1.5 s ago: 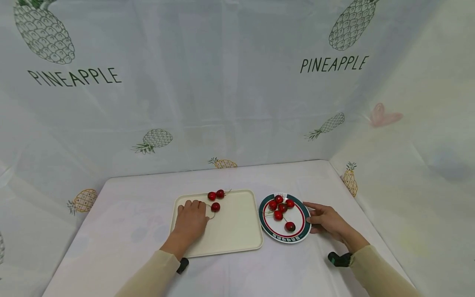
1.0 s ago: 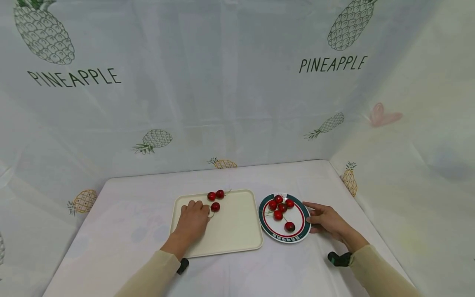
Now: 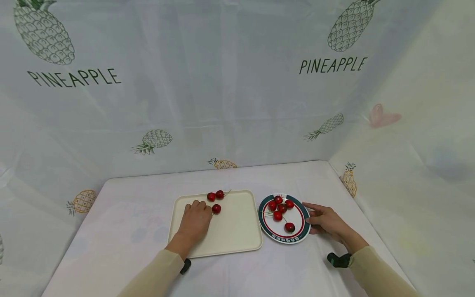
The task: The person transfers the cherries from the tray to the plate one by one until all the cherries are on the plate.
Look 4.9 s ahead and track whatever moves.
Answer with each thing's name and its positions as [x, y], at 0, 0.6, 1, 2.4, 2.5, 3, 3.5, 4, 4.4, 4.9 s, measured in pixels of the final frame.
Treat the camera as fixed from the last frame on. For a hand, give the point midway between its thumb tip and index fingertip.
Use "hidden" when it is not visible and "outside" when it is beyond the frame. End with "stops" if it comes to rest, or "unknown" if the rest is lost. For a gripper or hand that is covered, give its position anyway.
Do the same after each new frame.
dark red cherry: [216, 209] [215, 208] [215, 208] [215, 206] [215, 205] [221, 201] [247, 205] [276, 216] [283, 221] [288, 218]
left hand: [209, 218] [205, 219] [205, 221] [206, 218] [206, 216] [212, 215] [238, 216] [267, 227] [274, 232] [282, 226]

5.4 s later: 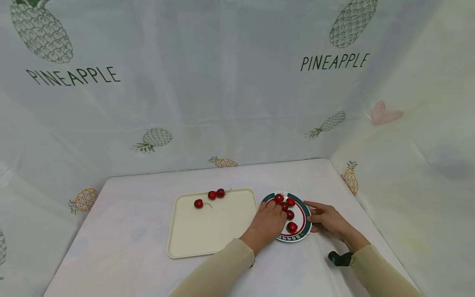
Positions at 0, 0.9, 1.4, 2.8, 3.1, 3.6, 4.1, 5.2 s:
left hand: [283, 224] [269, 215] [237, 207] [208, 212] [203, 218] [190, 217] stops

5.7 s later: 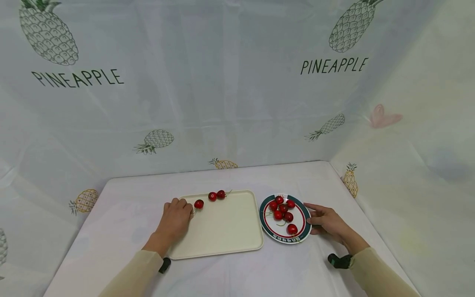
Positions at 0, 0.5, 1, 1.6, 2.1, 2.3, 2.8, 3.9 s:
dark red cherry: [199, 204] [201, 203] [204, 203] [222, 203] [243, 207] [254, 209] [270, 217] [280, 221]
left hand: [190, 217] [192, 215] [194, 215] [213, 216] [233, 217] [244, 218] [263, 222] [271, 224]

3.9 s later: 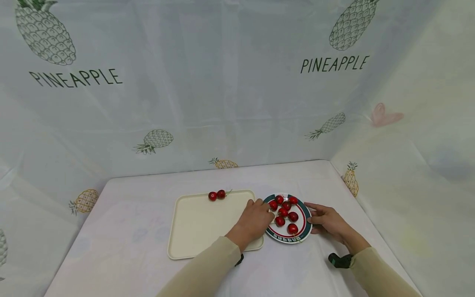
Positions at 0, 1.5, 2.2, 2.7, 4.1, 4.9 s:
left hand: [271, 224] [270, 220] [246, 207] [227, 196] [209, 209] [211, 209]

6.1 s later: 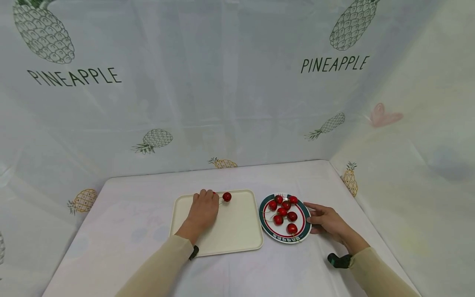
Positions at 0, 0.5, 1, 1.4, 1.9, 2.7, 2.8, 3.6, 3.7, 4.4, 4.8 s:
dark red cherry: [226, 196] [234, 199] [247, 205] [259, 210] [269, 217] [281, 228] stops
left hand: [215, 203] [222, 207] [234, 212] [246, 215] [257, 221] [269, 228] stops

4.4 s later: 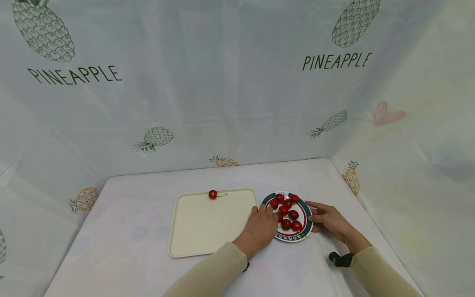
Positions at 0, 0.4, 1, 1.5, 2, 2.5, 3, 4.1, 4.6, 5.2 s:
left hand: [273, 227] [273, 226] [260, 212] [233, 203] [226, 200] [225, 205] [220, 212] [199, 202] stops

